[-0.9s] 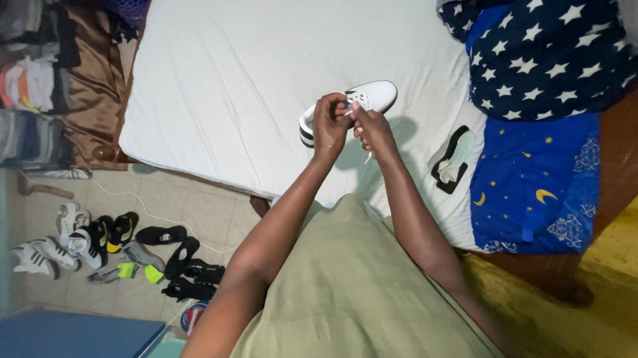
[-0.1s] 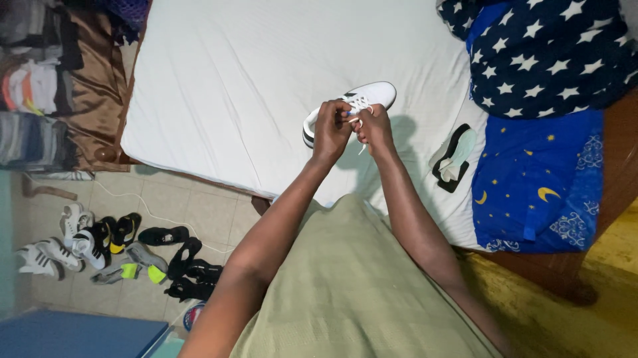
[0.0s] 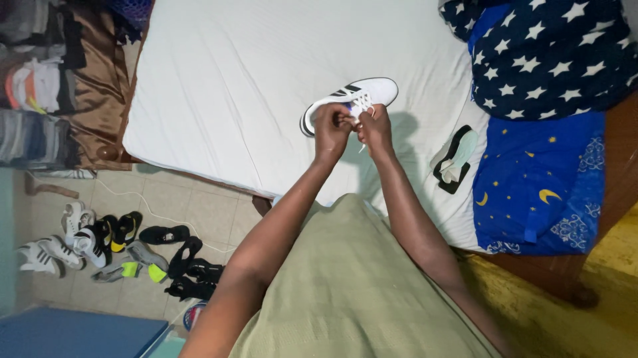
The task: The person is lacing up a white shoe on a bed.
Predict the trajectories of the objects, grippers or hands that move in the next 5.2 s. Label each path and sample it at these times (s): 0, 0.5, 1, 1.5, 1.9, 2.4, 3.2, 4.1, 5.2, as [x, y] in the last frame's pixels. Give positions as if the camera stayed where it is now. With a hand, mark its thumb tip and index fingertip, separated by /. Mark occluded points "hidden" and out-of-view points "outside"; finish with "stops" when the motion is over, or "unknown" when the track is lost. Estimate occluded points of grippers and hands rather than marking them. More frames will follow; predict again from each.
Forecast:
white sneaker with black stripes: [349, 101] [349, 84] [351, 75] [353, 75] [353, 76] [355, 78] [354, 74] [348, 74] [348, 79]
white shoelace: [362, 104] [351, 94] [354, 89] [358, 92] [360, 91] [363, 92] [361, 90] [355, 90] [355, 93]
left hand: [350, 123]/[346, 113] [332, 97]/[342, 99] [340, 94]/[348, 99] [348, 96]/[348, 84] [347, 95]/[349, 88] [355, 97]/[350, 92] [353, 92]/[350, 89] [339, 88]/[341, 92] [340, 90]/[341, 93]
right hand: [360, 116]/[361, 114] [354, 112]/[362, 103] [361, 95]/[364, 92] [363, 96]/[367, 96] [365, 95]/[369, 96] [367, 99]/[369, 98] [369, 96]/[373, 88] [362, 106]/[365, 105] [357, 103]/[361, 103]

